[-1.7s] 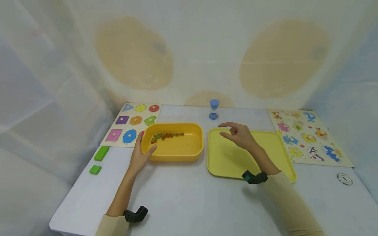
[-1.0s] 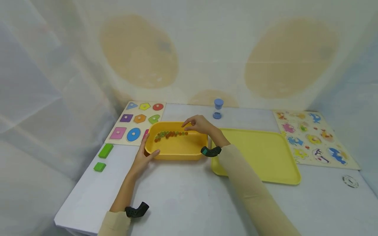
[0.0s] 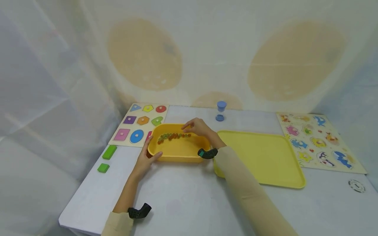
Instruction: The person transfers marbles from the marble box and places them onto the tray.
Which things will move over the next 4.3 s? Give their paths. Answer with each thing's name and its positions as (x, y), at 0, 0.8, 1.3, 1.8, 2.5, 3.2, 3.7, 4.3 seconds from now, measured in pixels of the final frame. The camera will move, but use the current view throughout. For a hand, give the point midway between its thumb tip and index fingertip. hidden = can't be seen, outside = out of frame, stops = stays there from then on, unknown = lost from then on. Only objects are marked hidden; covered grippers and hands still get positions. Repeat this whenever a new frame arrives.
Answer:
red marble: (183, 136) (183, 136) (194, 127) (246, 144) (249, 141) (254, 135) stops
green marble: (180, 136) (180, 136) (180, 136) (180, 136) (180, 136) (180, 135) (180, 135) (212, 129)
right hand: (184, 131) (184, 137) (195, 127) (245, 144) (212, 127) (181, 134) (182, 136) (212, 130)

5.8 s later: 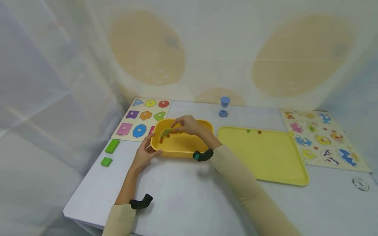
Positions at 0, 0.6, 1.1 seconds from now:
right hand: (174, 129) (159, 146) (163, 138)

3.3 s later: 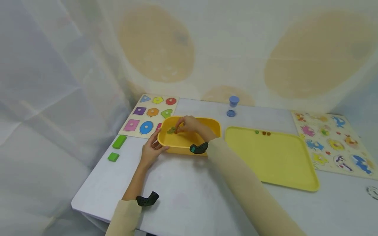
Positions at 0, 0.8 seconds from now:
red marble: (177, 132) (180, 123)

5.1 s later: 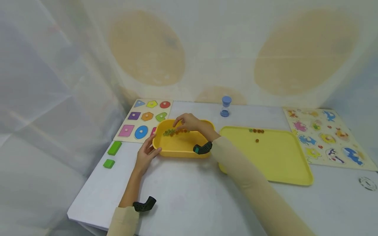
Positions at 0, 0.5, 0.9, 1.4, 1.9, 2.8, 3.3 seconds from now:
red marble: (171, 135) (172, 136) (182, 126) (245, 137) (251, 135) stops
right hand: (176, 128) (172, 136) (184, 128) (244, 137) (224, 127) (165, 135) (165, 135)

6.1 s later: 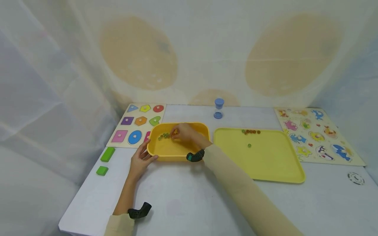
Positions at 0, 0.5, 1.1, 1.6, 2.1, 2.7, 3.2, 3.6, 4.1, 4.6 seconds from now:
red marble: (172, 137) (221, 135) (251, 134) stops
green marble: (183, 134) (183, 134) (183, 134) (183, 134) (182, 134) (183, 129) (238, 138) (249, 133) stops
right hand: (173, 137) (220, 136) (233, 133) (184, 126) (182, 134) (185, 131) (236, 138) (238, 138) (187, 124) (180, 134)

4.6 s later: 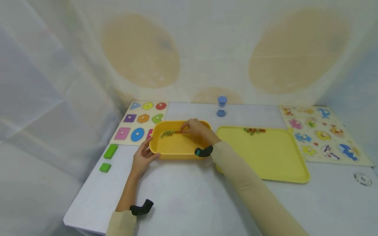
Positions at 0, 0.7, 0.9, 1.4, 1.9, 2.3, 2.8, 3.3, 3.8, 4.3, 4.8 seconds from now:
red marble: (182, 132) (199, 125) (228, 129) (251, 137) (251, 134) stops
red marble: (179, 132) (179, 132) (179, 132) (179, 132) (179, 132) (179, 132) (180, 134) (208, 125) (253, 142) (249, 137) (249, 137)
right hand: (182, 132) (201, 127) (227, 130) (251, 138) (197, 123) (180, 129) (181, 134) (209, 126) (252, 142) (220, 120) (177, 126)

